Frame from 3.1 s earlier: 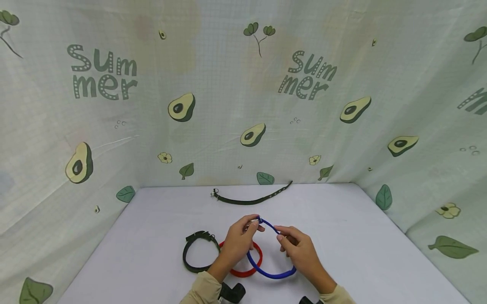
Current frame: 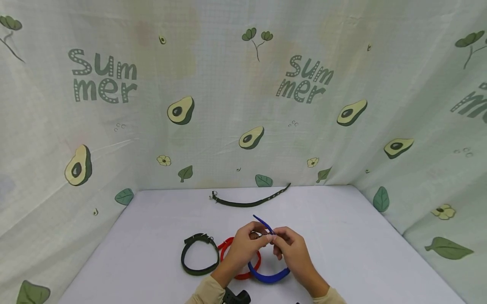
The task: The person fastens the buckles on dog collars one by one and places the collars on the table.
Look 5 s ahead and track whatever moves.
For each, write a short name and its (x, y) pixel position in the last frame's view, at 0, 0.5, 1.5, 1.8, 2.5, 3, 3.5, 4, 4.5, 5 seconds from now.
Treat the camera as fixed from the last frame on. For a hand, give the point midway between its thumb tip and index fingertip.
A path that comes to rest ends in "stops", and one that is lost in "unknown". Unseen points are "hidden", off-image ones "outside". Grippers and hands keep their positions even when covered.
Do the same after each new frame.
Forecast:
blue dog collar: (269, 256) (257, 243) (258, 243) (259, 245) (259, 248) (256, 245) (258, 246) (258, 243) (261, 246) (262, 249)
left hand: (272, 233) (261, 224) (259, 223) (262, 224) (262, 223) (259, 221) (260, 221) (260, 220) (265, 223) (268, 224)
right hand: (273, 239) (261, 219) (264, 211) (267, 214) (270, 219) (271, 212) (273, 214) (275, 216) (275, 225) (273, 228)

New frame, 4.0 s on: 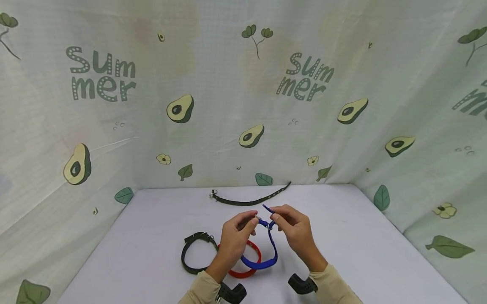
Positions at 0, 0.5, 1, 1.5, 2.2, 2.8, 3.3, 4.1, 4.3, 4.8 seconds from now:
blue dog collar: (258, 242) (261, 245) (262, 248) (262, 246) (264, 237) (264, 235) (264, 235) (262, 234) stops
left hand: (259, 219) (265, 222) (267, 223) (262, 221) (251, 210) (264, 221) (267, 221) (260, 220) stops
right hand: (275, 215) (275, 224) (273, 227) (264, 223) (269, 224) (271, 219) (270, 217) (268, 218) (270, 217) (272, 215)

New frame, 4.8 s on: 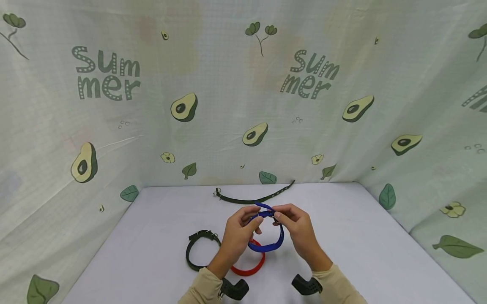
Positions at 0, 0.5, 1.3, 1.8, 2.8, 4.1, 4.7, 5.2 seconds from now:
blue dog collar: (266, 230) (265, 233) (262, 236) (260, 237) (256, 238) (259, 235) (259, 239) (260, 239)
left hand: (263, 215) (267, 219) (268, 220) (266, 218) (263, 217) (259, 214) (256, 216) (253, 218)
right hand: (276, 213) (276, 213) (276, 210) (276, 212) (273, 219) (266, 220) (265, 221) (276, 234)

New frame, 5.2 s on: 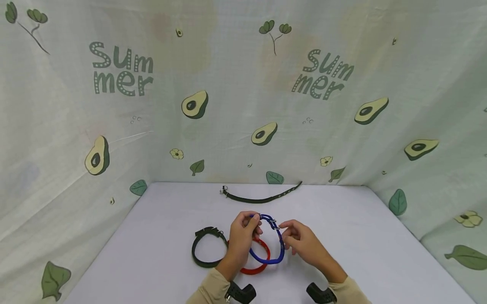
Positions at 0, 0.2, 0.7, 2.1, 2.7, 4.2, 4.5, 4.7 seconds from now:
blue dog collar: (266, 239) (266, 239) (275, 240) (290, 249) stops
left hand: (260, 217) (258, 217) (263, 223) (279, 249) (277, 248) (253, 218) (248, 209) (246, 206)
right hand: (283, 235) (281, 239) (291, 236) (302, 239) (301, 242) (296, 212) (292, 210) (289, 205)

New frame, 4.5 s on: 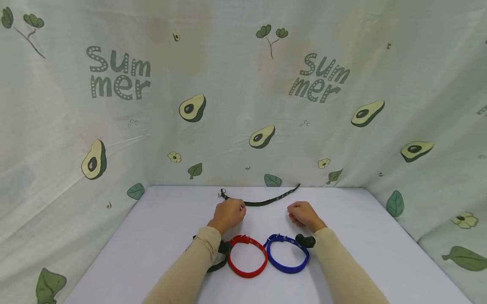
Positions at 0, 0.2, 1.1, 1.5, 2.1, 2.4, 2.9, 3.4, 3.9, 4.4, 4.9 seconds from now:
dark green dog collar: (259, 203) (259, 203) (260, 203) (261, 203) (262, 203) (264, 207) (263, 217) (265, 231) (271, 239) (269, 241) (266, 238)
left hand: (246, 212) (244, 209) (241, 204) (240, 205) (239, 203) (241, 203) (240, 209) (243, 219) (250, 226) (243, 226) (241, 226)
right hand: (291, 213) (287, 208) (283, 200) (284, 205) (286, 207) (288, 207) (287, 211) (290, 220) (301, 217) (299, 221) (291, 226)

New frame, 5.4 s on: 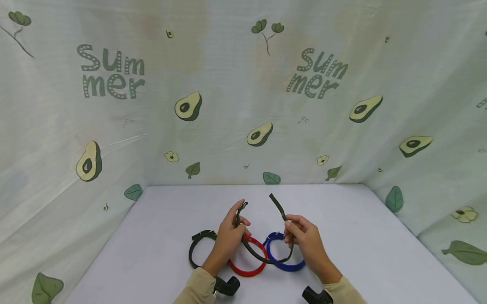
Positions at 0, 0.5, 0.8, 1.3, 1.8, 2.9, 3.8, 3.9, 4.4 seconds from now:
dark green dog collar: (266, 237) (269, 240) (269, 244) (272, 245) (274, 244) (277, 254) stops
left hand: (246, 214) (254, 210) (253, 211) (260, 213) (260, 214) (276, 225) (281, 233) stops
right hand: (287, 223) (290, 224) (283, 229) (281, 230) (281, 227) (277, 230) (283, 228) (284, 226) (291, 220)

